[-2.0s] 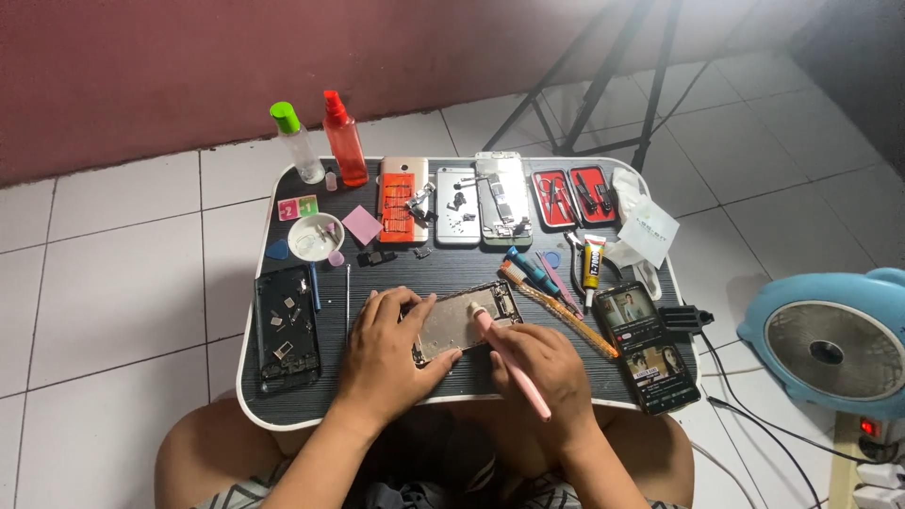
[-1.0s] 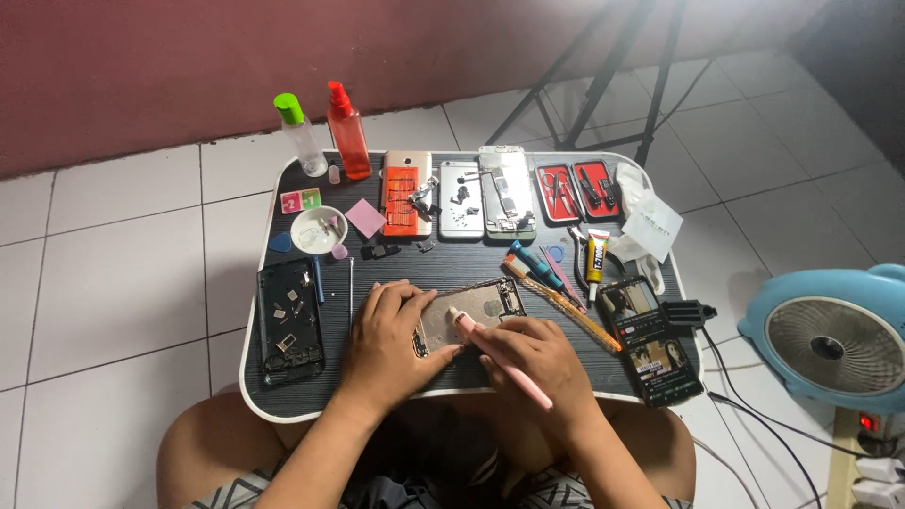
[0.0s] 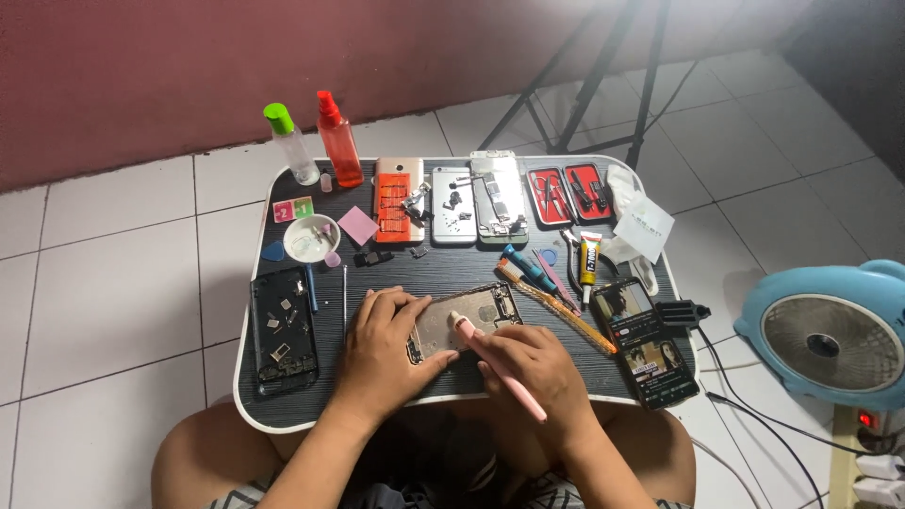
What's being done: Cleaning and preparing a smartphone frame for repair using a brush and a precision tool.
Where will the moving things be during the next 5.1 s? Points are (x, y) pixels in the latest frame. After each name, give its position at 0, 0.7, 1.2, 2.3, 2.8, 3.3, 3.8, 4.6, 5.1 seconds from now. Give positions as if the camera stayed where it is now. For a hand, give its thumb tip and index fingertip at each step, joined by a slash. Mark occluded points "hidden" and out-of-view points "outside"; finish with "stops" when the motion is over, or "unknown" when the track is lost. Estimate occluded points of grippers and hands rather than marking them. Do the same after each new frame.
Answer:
left hand: (451, 353)/(427, 301) (449, 354)/(426, 301) (452, 353)/(426, 301) (454, 354)/(427, 301) (455, 354)/(427, 302) (456, 354)/(427, 301) (456, 353)/(428, 301) (455, 354)/(427, 299) (583, 468)/(544, 386)
right hand: (484, 371)/(477, 337) (479, 373)/(476, 341) (486, 368)/(485, 333) (488, 364)/(486, 336) (493, 365)/(489, 335) (496, 362)/(496, 334) (499, 360)/(499, 331) stops

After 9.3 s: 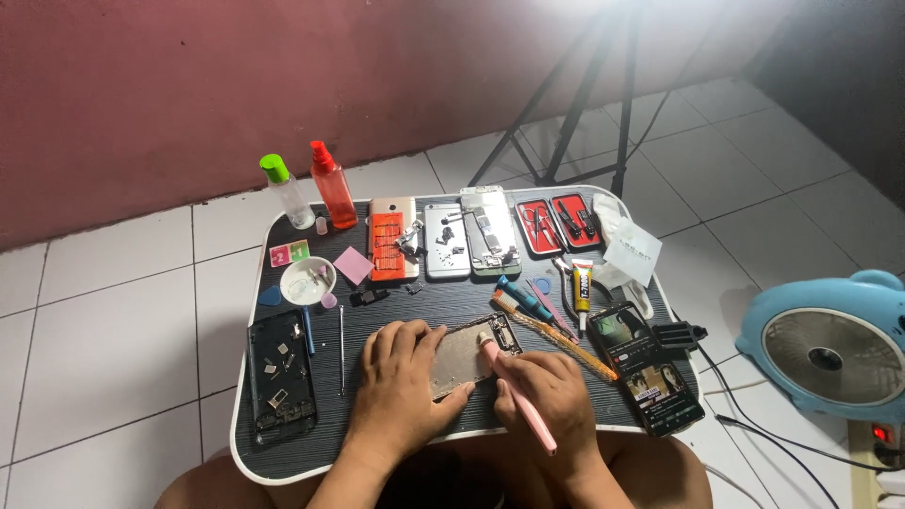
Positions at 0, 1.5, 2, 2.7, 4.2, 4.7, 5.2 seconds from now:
left hand: (467, 386)/(437, 331) (467, 385)/(437, 330) (468, 386)/(438, 330) (468, 386)/(437, 329) (507, 434)/(480, 379) unknown

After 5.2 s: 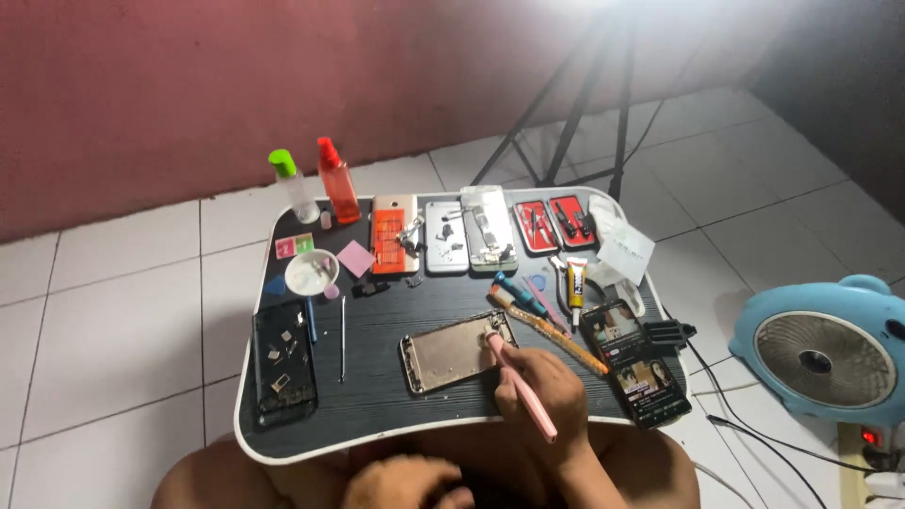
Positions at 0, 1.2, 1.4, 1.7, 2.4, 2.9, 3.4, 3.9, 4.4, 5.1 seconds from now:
pink-handled precision tool: (520, 385) (495, 378) (492, 377) (493, 379) stops
empty gold smartphone frame: (458, 353) (457, 336) stops
left hand: (461, 485)/(448, 463) (436, 362)/(418, 288) stops
right hand: (507, 380)/(508, 356) (479, 382)/(477, 354) (475, 379)/(474, 352) (475, 379)/(477, 353) (478, 381)/(478, 353) (476, 376)/(478, 349) (474, 381)/(473, 349) stops

